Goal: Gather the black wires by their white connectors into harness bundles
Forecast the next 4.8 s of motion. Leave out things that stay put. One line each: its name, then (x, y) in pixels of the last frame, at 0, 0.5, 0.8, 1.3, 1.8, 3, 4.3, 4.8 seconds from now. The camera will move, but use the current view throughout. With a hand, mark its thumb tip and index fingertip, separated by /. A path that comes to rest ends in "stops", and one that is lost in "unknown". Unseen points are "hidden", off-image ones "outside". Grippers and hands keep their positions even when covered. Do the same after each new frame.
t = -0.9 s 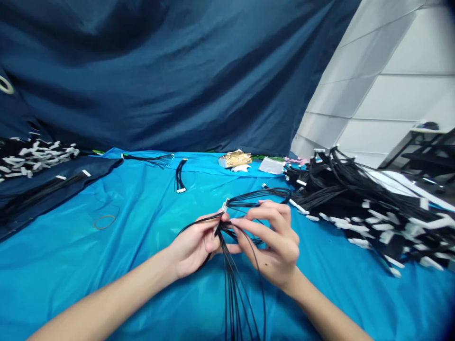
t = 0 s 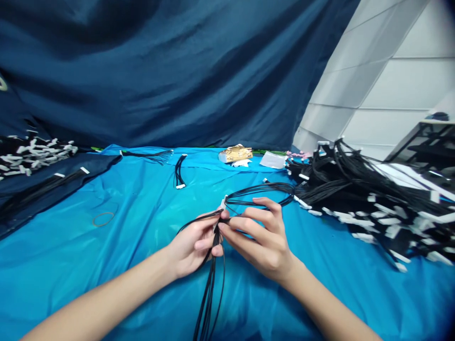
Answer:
black wire harness with white connector: (218, 224) (220, 224) (221, 225) (218, 220) (212, 214) (220, 225) stops
left hand: (221, 214)/(226, 218) (220, 217)/(229, 222) (221, 217)/(230, 219) (217, 209)/(222, 211) (209, 199)/(214, 203) (218, 213)/(229, 219) (220, 213)/(230, 220) (222, 214)/(231, 220)
right hand: (228, 232)/(221, 232) (224, 234)/(220, 229) (225, 233)/(221, 229) (254, 218)/(246, 216) (310, 182)/(315, 164) (231, 221)/(228, 220) stops

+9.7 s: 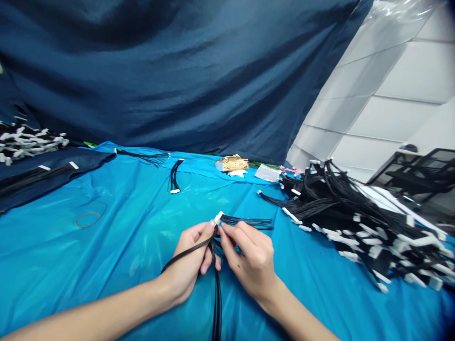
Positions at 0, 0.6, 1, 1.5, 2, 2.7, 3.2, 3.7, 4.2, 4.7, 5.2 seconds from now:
left hand: (216, 222)/(226, 233) (218, 224)/(226, 236) (219, 226)/(224, 242) (219, 226)/(228, 235) (219, 226)/(228, 235) (219, 226)/(229, 234) (219, 227)/(228, 235) (219, 226)/(224, 245) (221, 234)/(224, 246) (220, 227)/(224, 246) (215, 220)/(221, 229)
right hand: (224, 233)/(220, 232) (224, 234)/(218, 232) (223, 235)/(218, 236) (223, 234)/(217, 235) (223, 234)/(217, 236) (223, 234)/(217, 236) (223, 235)/(217, 236) (222, 235)/(217, 236) (220, 238)/(214, 237) (221, 238)/(214, 233) (228, 234)/(217, 219)

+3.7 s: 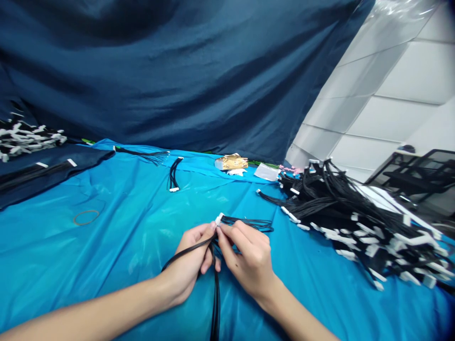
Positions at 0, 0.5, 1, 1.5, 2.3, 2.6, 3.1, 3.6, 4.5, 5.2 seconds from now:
black wire harness with white connector: (215, 237) (215, 238) (216, 236) (212, 232) (208, 231) (205, 227) (205, 223) (212, 222) (208, 225) (208, 225)
left hand: (219, 225)/(224, 243) (220, 232)/(223, 244) (220, 226)/(224, 244) (214, 219)/(220, 227) (212, 219)/(216, 225) (210, 215)/(215, 221) (207, 212)/(212, 216) (214, 213)/(219, 220) (210, 215)/(214, 219) (212, 216)/(217, 222)
right hand: (221, 233)/(217, 234) (219, 236)/(213, 235) (220, 237)/(213, 231) (227, 233)/(217, 218) (222, 230)/(215, 225) (215, 218)/(210, 215) (226, 220)/(219, 214) (229, 224)/(224, 220) (224, 220)/(219, 220) (225, 218)/(220, 221)

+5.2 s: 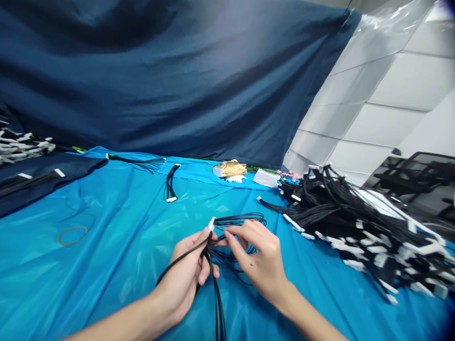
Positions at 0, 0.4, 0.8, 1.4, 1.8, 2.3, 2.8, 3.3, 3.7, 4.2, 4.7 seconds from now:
right hand: (231, 235)/(225, 237) (232, 236)/(225, 238) (232, 235)/(228, 238) (229, 234)/(225, 236) (231, 237)/(227, 240) (224, 249)/(211, 243) (217, 261)/(205, 255) (223, 249)/(213, 246) (275, 202)/(269, 200) (232, 235)/(226, 240) (233, 234)/(230, 244)

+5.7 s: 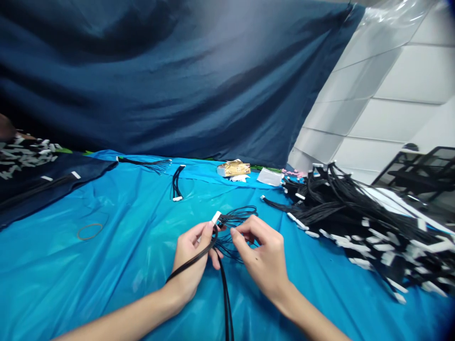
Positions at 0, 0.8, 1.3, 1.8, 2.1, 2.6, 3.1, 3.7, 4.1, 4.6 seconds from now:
black wire harness with white connector: (217, 239) (220, 241) (222, 242) (222, 240) (221, 240) (222, 241) (222, 242) (222, 243) (224, 244) (220, 239)
left hand: (217, 224)/(223, 230) (223, 228)/(229, 234) (223, 228)/(229, 235) (221, 226)/(228, 234) (221, 227)/(227, 234) (220, 227)/(228, 234) (222, 227)/(229, 235) (226, 230)/(232, 237) (227, 231)/(232, 241) (220, 224)/(227, 231)
right hand: (237, 230)/(237, 243) (232, 231)/(231, 241) (234, 230)/(233, 243) (231, 233)/(230, 240) (232, 235)/(227, 237) (234, 231)/(230, 238) (234, 230)/(232, 241) (232, 232)/(229, 238) (232, 232)/(229, 241) (236, 230)/(228, 222)

